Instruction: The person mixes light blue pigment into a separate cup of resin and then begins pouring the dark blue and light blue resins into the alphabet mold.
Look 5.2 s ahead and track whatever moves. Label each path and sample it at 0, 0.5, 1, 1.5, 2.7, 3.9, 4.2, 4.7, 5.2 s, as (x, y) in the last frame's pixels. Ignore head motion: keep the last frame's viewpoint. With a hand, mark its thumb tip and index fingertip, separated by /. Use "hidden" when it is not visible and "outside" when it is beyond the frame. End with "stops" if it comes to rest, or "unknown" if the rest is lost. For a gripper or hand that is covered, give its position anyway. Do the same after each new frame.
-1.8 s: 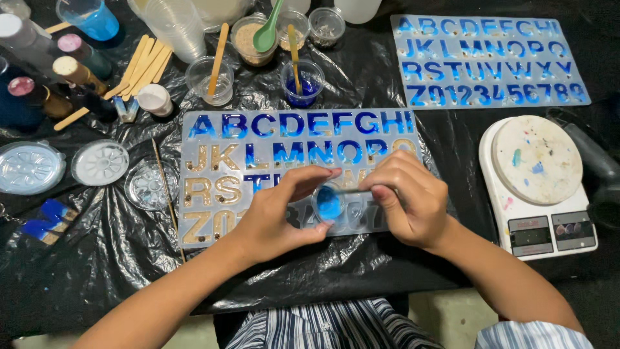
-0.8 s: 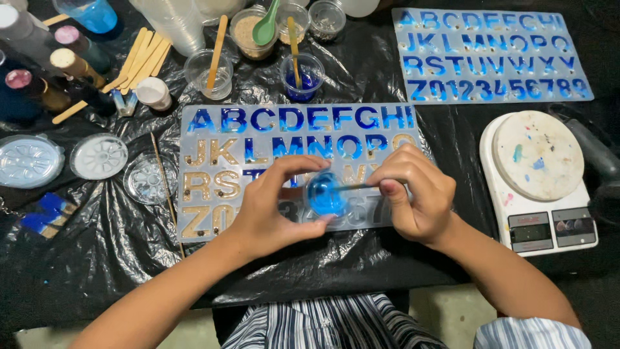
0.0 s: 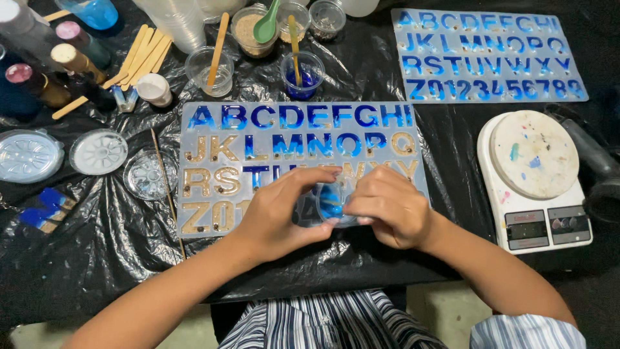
small clear cup of light blue resin: (333, 201) (329, 196) (333, 198) (317, 187) (308, 174) (323, 187) (323, 188) (323, 191) (326, 193)
wooden stir stick with light blue stains: (347, 206) (349, 182) (346, 200) (352, 190) (347, 178) (379, 167) (377, 174) (358, 179) (353, 177)
left hand: (336, 219)/(332, 181) (338, 212)/(328, 177) (336, 216)/(330, 181) (330, 208)/(325, 169) (320, 194)/(311, 165) (331, 207)/(308, 165) (329, 208)/(311, 167) (329, 209)/(317, 167) (330, 212)/(321, 171)
right hand: (357, 216)/(344, 210) (375, 193)/(356, 188) (369, 203)/(352, 201) (376, 188)/(356, 188) (375, 182)/(353, 179) (424, 151)/(398, 161) (423, 166)/(398, 172) (375, 170)/(360, 175) (369, 175)/(352, 179)

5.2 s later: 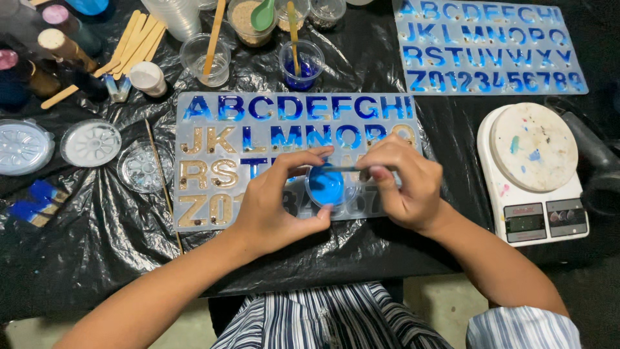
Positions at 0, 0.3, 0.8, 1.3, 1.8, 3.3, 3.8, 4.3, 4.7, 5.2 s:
small clear cup of light blue resin: (326, 185) (325, 183) (318, 181) (327, 189) (330, 196) (319, 173) (312, 178) (318, 173) (325, 181) (324, 183)
wooden stir stick with light blue stains: (355, 169) (352, 173) (351, 174) (350, 173) (349, 200) (353, 160) (346, 161) (347, 170) (348, 170) (349, 181)
left hand: (331, 204)/(322, 162) (331, 203)/(323, 162) (325, 193)/(320, 161) (335, 207)/(334, 172) (334, 216)/(336, 169) (324, 193)/(310, 148) (324, 195)/(315, 153) (325, 195)/(314, 150) (329, 201)/(317, 155) (330, 201)/(322, 159)
right hand: (371, 166)/(354, 170) (368, 180)/(351, 182) (369, 171)/(357, 176) (369, 178)/(354, 176) (363, 226)/(350, 225) (375, 159)/(356, 162) (372, 155)/(354, 158) (373, 161)/(353, 164) (373, 165)/(354, 169) (373, 175)/(354, 179)

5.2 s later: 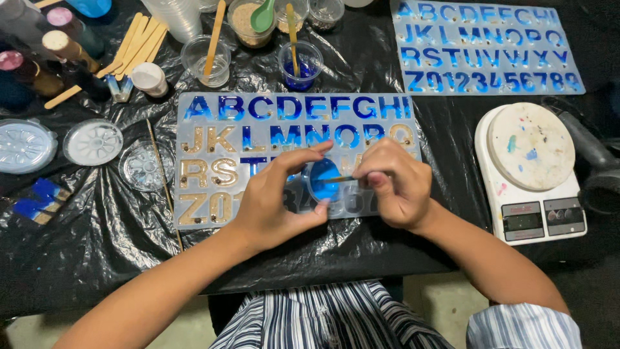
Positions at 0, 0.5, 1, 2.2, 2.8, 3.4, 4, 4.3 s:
small clear cup of light blue resin: (323, 180) (327, 186) (319, 177) (331, 193) (333, 190) (320, 170) (324, 179) (322, 176)
wooden stir stick with light blue stains: (347, 178) (343, 172) (348, 182) (355, 175) (350, 167) (336, 144) (345, 175) (346, 164)
left hand: (329, 198)/(320, 157) (330, 201)/(327, 161) (325, 197)/(316, 158) (334, 212)/(325, 169) (333, 213)/(325, 168) (324, 193)/(307, 149) (329, 198)/(317, 154) (328, 195)/(316, 153)
right hand: (370, 171)/(352, 176) (363, 175)/(347, 177) (366, 174)/(351, 178) (376, 160)/(358, 125) (356, 149)/(369, 112) (391, 140)/(389, 98) (369, 158)/(351, 168) (373, 169)/(345, 168)

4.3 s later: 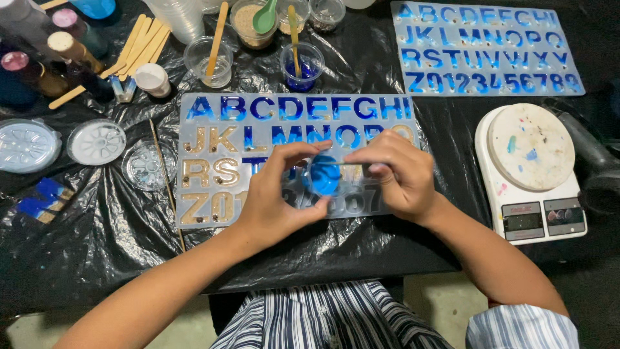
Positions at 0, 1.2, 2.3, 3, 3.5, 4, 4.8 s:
small clear cup of light blue resin: (323, 175) (331, 185) (132, 50) (40, 36) (44, 43) (65, 48) (70, 52)
wooden stir stick with light blue stains: (347, 163) (358, 176) (119, 3) (24, 15) (33, 30) (55, 41) (62, 49)
small clear cup of dark blue resin: (301, 67) (301, 67) (301, 67) (298, 66) (201, 90) (188, 93) (179, 100)
wooden stir stick with dark blue tip: (294, 41) (294, 41) (294, 41) (306, 36) (217, 60) (205, 70) (195, 83)
left hand: (328, 195)/(317, 152) (336, 206)/(322, 157) (165, 88)/(63, 17) (89, 68)/outside (88, 64)/outside (99, 64)/outside (100, 62)/(11, 41)
right hand: (373, 168)/(345, 167) (386, 160)/(348, 136) (307, 48)/(305, 34) (302, 44)/(302, 41) (215, 66)/(222, 68) (203, 76)/(211, 79) (194, 84)/(198, 87)

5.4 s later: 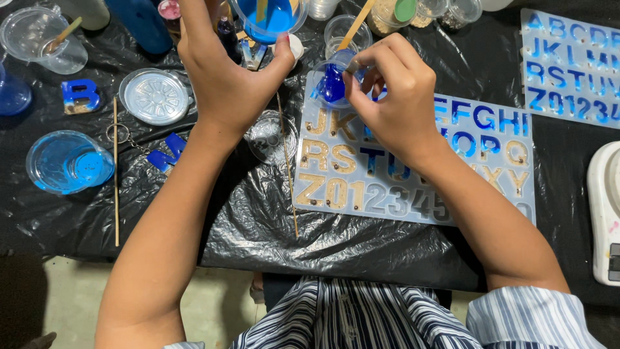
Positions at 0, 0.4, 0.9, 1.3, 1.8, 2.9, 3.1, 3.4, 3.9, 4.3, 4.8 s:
small clear cup of light blue resin: (269, 14) (269, 13) (269, 14) (268, 16) (268, 14) (269, 4) (275, 5) (279, 8) (289, 14) (348, 78) (342, 94)
wooden stir stick with light blue stains: (262, 10) (261, 9) (261, 10) (260, 13) (258, 12) outside outside outside outside (383, 34) (394, 87)
small clear cup of dark blue resin: (334, 83) (335, 83) (335, 84) (334, 83) (341, 81) (396, 54) stops
wooden stir stick with dark blue tip: (353, 67) (353, 66) (354, 64) (354, 64) (365, 55) (424, 28) (420, 34) (416, 37) stops
left hand: (281, 28)/outside (279, 29)/outside (279, 28)/outside (278, 30)/outside (278, 27)/outside (281, 32)/outside (285, 38)/outside (287, 39)/outside (299, 51)/outside (339, 113)/(334, 34) (346, 124)/(350, 57)
right hand: (350, 66)/(354, 72) (351, 66)/(355, 71) (351, 65)/(356, 71) (350, 66)/(356, 69) (357, 60)/(370, 68) (415, 35)/(414, 39) (411, 43)/(412, 46) (411, 41)/(450, 22) (424, 23)/(445, 7) (406, 47)/(406, 5) (418, 65)/(392, 83)

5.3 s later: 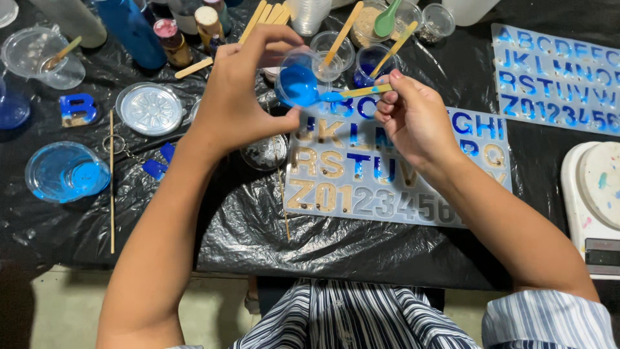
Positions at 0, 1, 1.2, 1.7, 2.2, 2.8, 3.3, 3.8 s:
small clear cup of light blue resin: (301, 80) (268, 44) stops
wooden stir stick with light blue stains: (358, 93) (351, 114) (350, 117) (350, 118) (351, 119) (352, 121) (348, 124) (341, 127)
left hand: (300, 108)/(301, 50) (279, 61)/(237, 20) (279, 62)/(239, 24) (279, 62)/(239, 26) stops
right hand: (392, 73)/(379, 83) (373, 99)/(359, 109) (371, 101)/(358, 110) (371, 103)/(357, 112) (371, 104)/(358, 112) (370, 108)/(356, 116) (364, 112)/(351, 118) (353, 119)/(344, 126)

